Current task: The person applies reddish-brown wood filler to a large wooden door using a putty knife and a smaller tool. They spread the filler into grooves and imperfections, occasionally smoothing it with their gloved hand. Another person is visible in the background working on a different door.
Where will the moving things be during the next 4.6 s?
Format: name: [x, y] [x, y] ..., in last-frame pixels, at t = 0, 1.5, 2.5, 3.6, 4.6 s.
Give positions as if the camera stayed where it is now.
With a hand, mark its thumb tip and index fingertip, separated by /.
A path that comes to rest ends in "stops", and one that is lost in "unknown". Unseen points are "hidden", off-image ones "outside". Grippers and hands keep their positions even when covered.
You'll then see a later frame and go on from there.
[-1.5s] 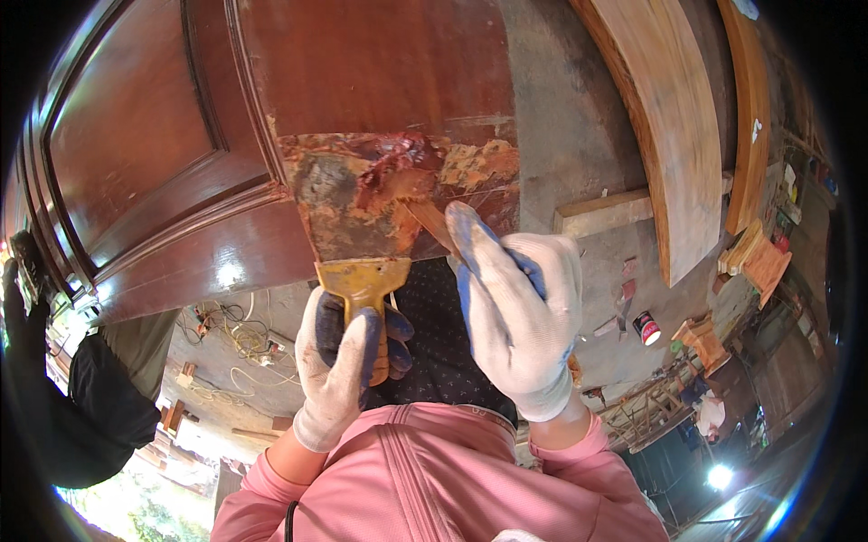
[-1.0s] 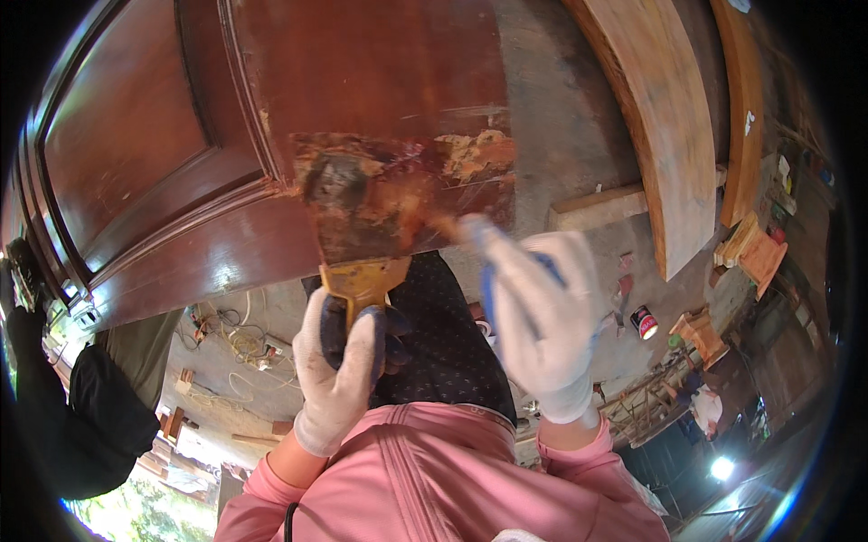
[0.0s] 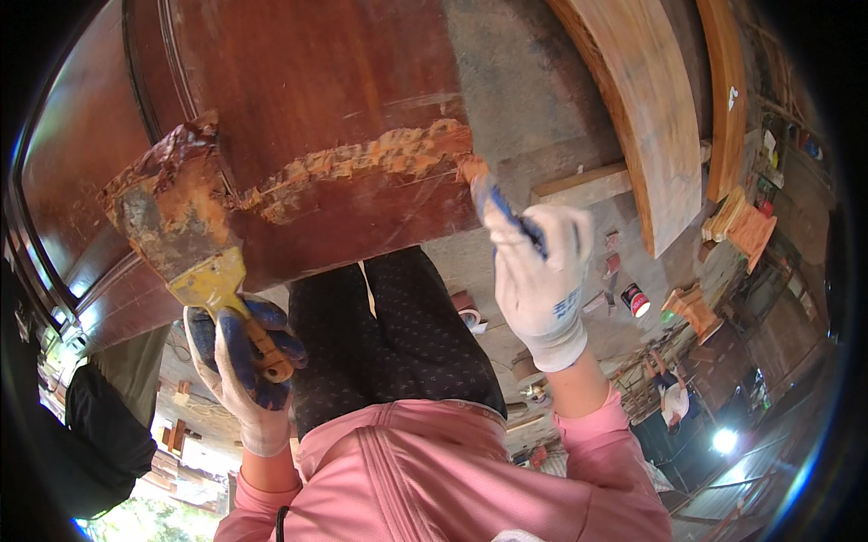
wide yellow-handled putty knife: [203, 271] [208, 360] [116, 408] outside [790, 345]
small narrow filler spatula: [483, 187] [284, 374] [155, 489] outside [767, 300]
left hand: [214, 317]/[225, 293] [210, 385]/[217, 374] [133, 438]/[140, 414] outside [777, 370]/[766, 360]
right hand: [494, 249]/[479, 218] [296, 397]/[289, 360] [179, 512]/[145, 483] unknown

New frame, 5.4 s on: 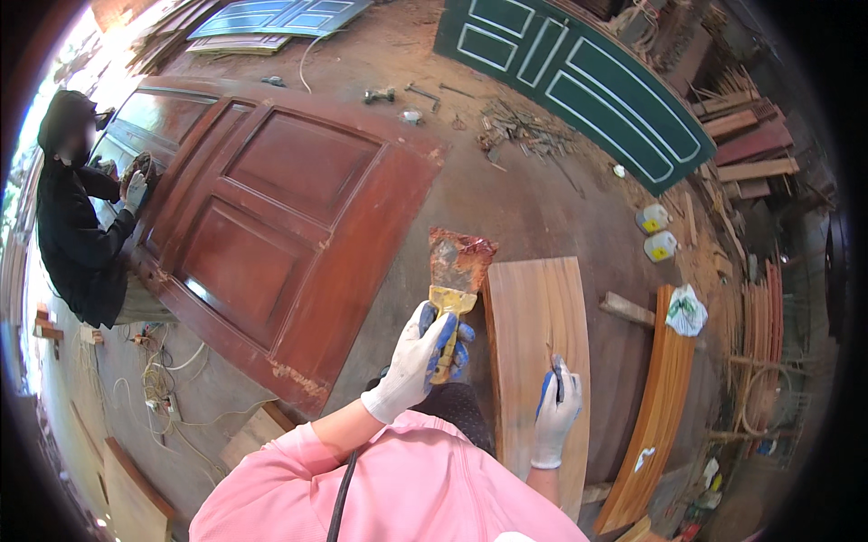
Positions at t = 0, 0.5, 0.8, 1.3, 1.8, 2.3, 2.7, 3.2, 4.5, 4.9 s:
wide yellow-handled putty knife: [453, 295] [495, 189] [487, 145] [455, 99] [412, 124] [419, 159] [396, 162] [388, 162] stops
small narrow filler spatula: [552, 360] [552, 173] [504, 112] [460, 73] [403, 73] [336, 115] [340, 114] [329, 117] [388, 136] [390, 139]
left hand: [450, 313]/[455, 311] [502, 203]/[501, 203] [496, 157]/[496, 159] [466, 105]/[465, 109] [423, 124]/[425, 128] [429, 155]/[431, 156] [407, 157]/[412, 158] [397, 158]/[402, 158] stops
right hand: [554, 376]/[556, 358] [567, 191]/[559, 171] [520, 127]/[512, 110] [475, 79]/[463, 70] [410, 65]/[402, 73] [345, 112]/[337, 113] [354, 115]/[343, 113] [342, 117]/[332, 116] [403, 130]/[388, 131] [406, 135]/[393, 136]

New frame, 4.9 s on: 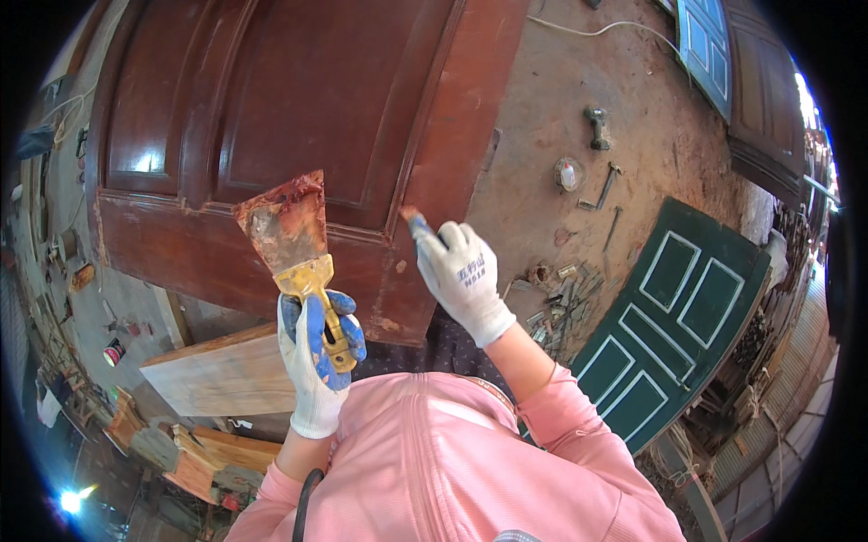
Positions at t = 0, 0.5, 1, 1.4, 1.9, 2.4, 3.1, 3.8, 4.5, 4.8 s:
wide yellow-handled putty knife: [302, 272] [334, 283] [449, 295] [433, 283] [474, 176] outside hidden hidden hidden hidden
small narrow filler spatula: [414, 220] [482, 183] [481, 97] [469, 151] [551, 108] outside hidden hidden hidden hidden
left hand: [308, 296]/[319, 291] [345, 308]/[354, 300] [463, 320]/[468, 306] [449, 308]/[456, 298] [481, 207]/[488, 195] outside unknown
right hand: [427, 248]/[420, 224] [504, 205]/[497, 181] [497, 119]/[489, 98] [490, 170]/[480, 147] [587, 132]/[569, 106] [656, 20]/[641, 1] unknown

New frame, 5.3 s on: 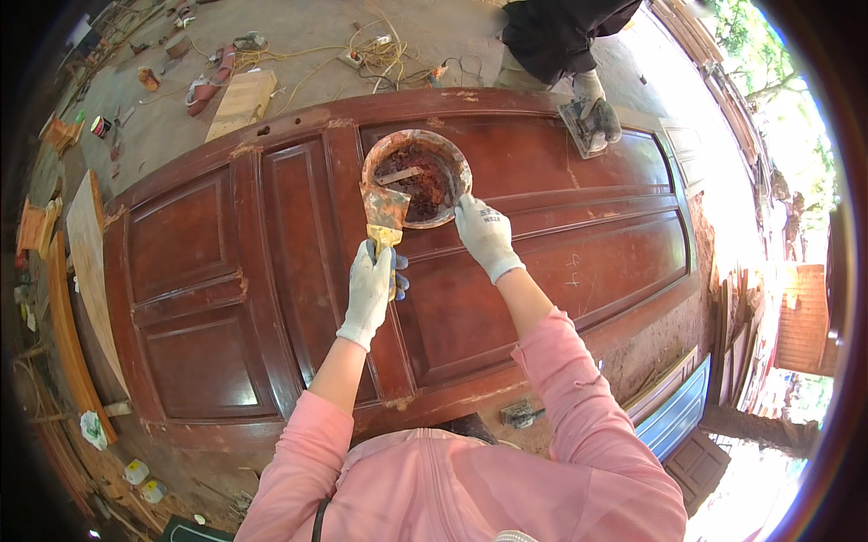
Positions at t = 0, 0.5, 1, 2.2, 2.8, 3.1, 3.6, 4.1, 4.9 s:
wide yellow-handled putty knife: [384, 233] [405, 222] [419, 187] [395, 225] [387, 223] [363, 216] [374, 244] [404, 222] [365, 356]
round bowl of reddish wood filler: [416, 179] [417, 179] [416, 178] [418, 179] [417, 180] [393, 171] [478, 226] [465, 293] [353, 399]
left hand: [389, 245]/[391, 248] [404, 231]/[408, 232] [422, 185]/[417, 193] [381, 239]/[379, 228] [371, 188]/[377, 198] [365, 200]/[377, 204] [396, 211]/[406, 218] [471, 163]/[477, 188] [387, 177]/[395, 171]
right hand: [461, 200]/[467, 198] [462, 202]/[465, 194] [469, 202]/[469, 194] [448, 216]/[447, 211] [502, 283]/[501, 255] [491, 384]/[494, 364] [452, 319]/[458, 293] [398, 305]/[415, 310] [338, 375]/[342, 379]

